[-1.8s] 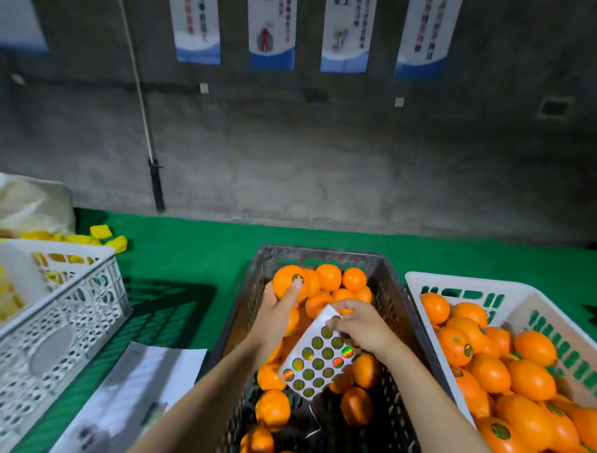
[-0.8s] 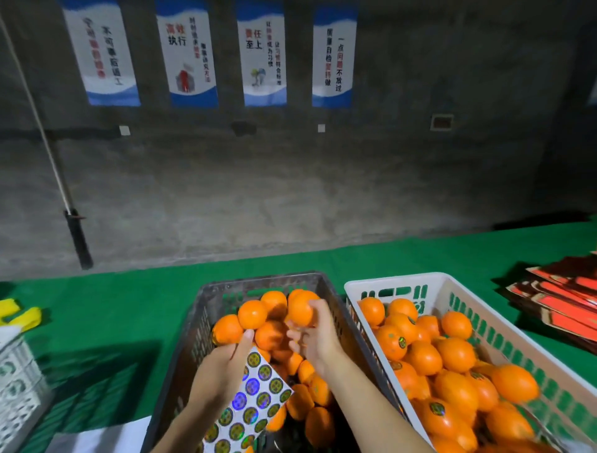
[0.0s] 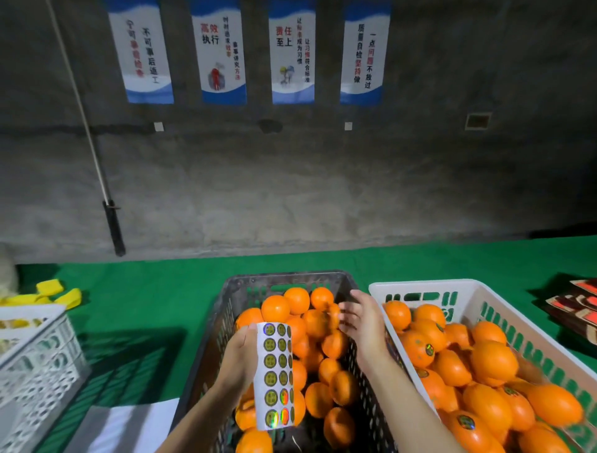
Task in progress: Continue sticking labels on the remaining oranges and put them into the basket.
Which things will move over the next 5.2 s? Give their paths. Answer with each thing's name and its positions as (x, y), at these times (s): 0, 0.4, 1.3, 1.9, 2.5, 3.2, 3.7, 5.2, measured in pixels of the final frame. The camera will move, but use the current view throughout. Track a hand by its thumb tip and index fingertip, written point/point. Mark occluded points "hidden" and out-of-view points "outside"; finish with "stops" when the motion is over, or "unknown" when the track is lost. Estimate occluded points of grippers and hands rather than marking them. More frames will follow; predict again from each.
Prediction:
sheet of round stickers: (274, 375) (273, 373) (271, 382) (270, 376) (260, 375) (261, 374) (266, 372) (261, 388)
orange: (339, 427) (339, 427) (339, 427) (339, 427) (339, 427) (339, 427) (324, 444) (391, 300)
left hand: (258, 326)/(260, 352) (256, 325)/(272, 339) (272, 334)/(276, 350) (260, 330)/(264, 345) (250, 327)/(254, 346) (258, 332)/(254, 350) (259, 335)/(257, 353) (264, 333)/(262, 352)
right hand: (356, 292)/(348, 292) (274, 338)/(276, 317) (280, 338)/(289, 362) (288, 331)/(283, 335) (342, 383)/(338, 384) (334, 421)/(336, 419) (321, 445)/(337, 424) (401, 297)/(366, 290)

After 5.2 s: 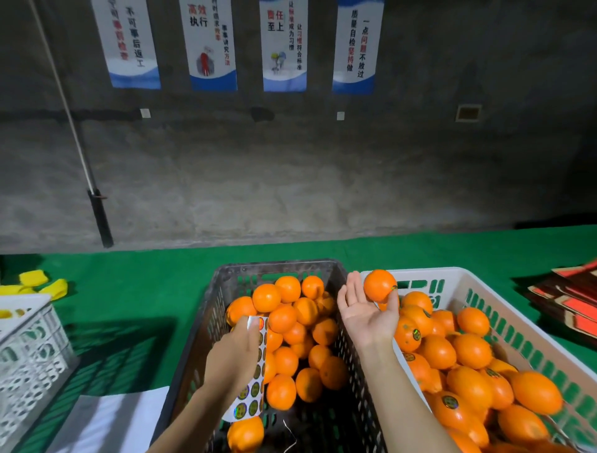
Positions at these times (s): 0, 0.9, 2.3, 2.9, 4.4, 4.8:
sheet of round stickers: (252, 374) (276, 358) (274, 338) (270, 342) (284, 346) (286, 345)
orange: (380, 285) (517, 420) stops
left hand: (255, 320)/(253, 338) (256, 320)/(269, 328) (265, 330)/(265, 316) (261, 328)/(260, 330) (274, 333)/(264, 336) (274, 332)/(264, 335)
right hand: (390, 284)/(356, 278) (264, 320)/(272, 302) (282, 329)/(280, 328) (281, 337)/(277, 321) outside/(266, 452) outside

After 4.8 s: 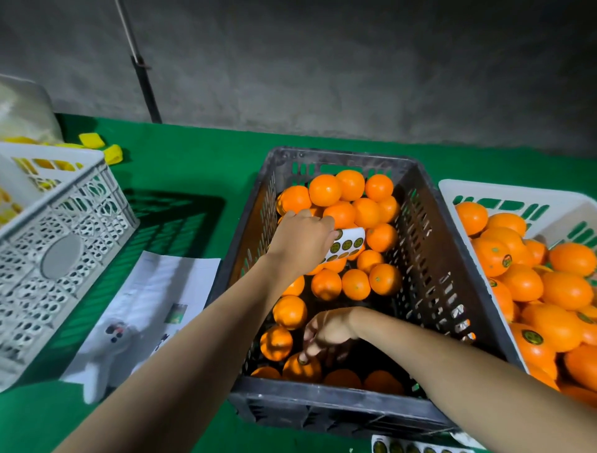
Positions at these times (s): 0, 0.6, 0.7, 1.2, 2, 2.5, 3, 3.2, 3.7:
sheet of round stickers: (346, 243) (344, 238) (340, 227) (331, 204) (341, 231) (338, 255) (337, 262) (338, 267) (320, 238)
orange: (302, 368) (300, 371) (307, 372) (382, 206) (519, 220) (580, 253) stops
left hand: (335, 227)/(323, 229) (333, 225)/(319, 228) (326, 219)/(313, 225) (316, 202)/(306, 208) (329, 222)/(316, 224) (341, 244)/(329, 244) (342, 235)/(318, 248) (335, 230)/(314, 244) (310, 219)/(297, 230)
right hand: (306, 350)/(311, 346) (303, 363)/(312, 361) (295, 365)/(306, 356) (403, 194)/(365, 217) (528, 218)/(482, 193) (361, 225)/(348, 214) (348, 233)/(342, 234) (346, 232)/(342, 234) (358, 275)/(362, 278)

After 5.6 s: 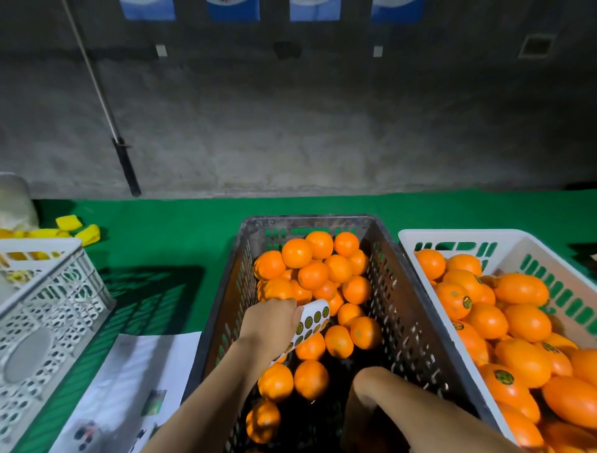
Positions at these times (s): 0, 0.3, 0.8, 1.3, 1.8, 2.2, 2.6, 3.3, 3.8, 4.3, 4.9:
sheet of round stickers: (311, 322) (298, 285) (301, 286) (314, 298) (318, 294) (304, 308) (305, 332) (297, 290) (301, 285) (303, 285) hidden
orange: hidden (332, 340) (406, 239) (451, 259) (442, 248) stops
left hand: (301, 302)/(287, 316) (289, 282)/(278, 291) (293, 282)/(282, 293) (303, 288)/(286, 294) (313, 308)/(294, 301) (309, 314)/(293, 312) (316, 315)/(289, 320) (280, 280)/(278, 285) (290, 285)/(284, 288) (294, 284)/(288, 280) unknown
right hand: (356, 391)/(355, 382) (314, 332)/(333, 310) (426, 243)/(386, 237) (466, 262)/(425, 241) (404, 237)/(396, 233) (308, 308)/(298, 304) (307, 303)/(300, 302) (313, 327)/(315, 328) (319, 372)/(315, 372) (310, 371)/(307, 368) unknown

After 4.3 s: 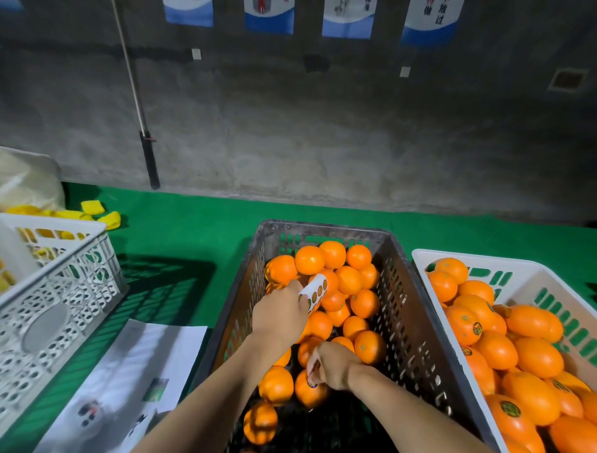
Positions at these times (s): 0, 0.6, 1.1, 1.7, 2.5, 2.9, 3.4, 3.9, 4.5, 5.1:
sheet of round stickers: (314, 291) hidden hidden hidden (304, 247) (312, 259) (322, 283) (315, 314) (321, 324) (298, 274)
orange: (311, 389) hidden hidden hidden (363, 265) (434, 255) (533, 323) stops

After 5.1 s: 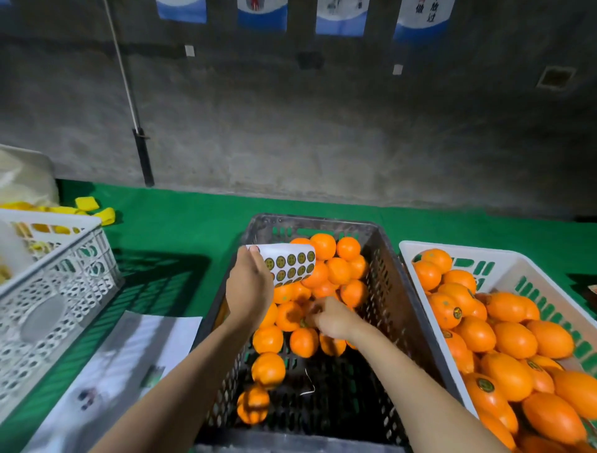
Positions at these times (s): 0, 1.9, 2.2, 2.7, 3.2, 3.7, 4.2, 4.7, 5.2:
sheet of round stickers: (287, 263) (307, 287) (320, 300) (317, 332) (318, 365) (326, 357) (323, 362) (297, 318) (303, 317)
orange: (304, 342) (305, 347) (361, 288) (474, 320) (492, 356) stops
left hand: (253, 247)/(257, 264) (296, 273)/(287, 280) (302, 278)/(292, 292) (286, 284)/(282, 303) (306, 301)/(299, 315) (309, 308)/(305, 325) (306, 302)/(294, 321) (276, 300)/(275, 295) (289, 286)/(284, 283)
right hand: (308, 318)/(312, 324) (294, 348)/(305, 330) (348, 303)/(361, 269) (421, 316)/(444, 307) (305, 319)/(302, 310) (324, 309)/(318, 300) (329, 308)/(327, 309) (293, 376)/(292, 380) (261, 388)/(262, 379)

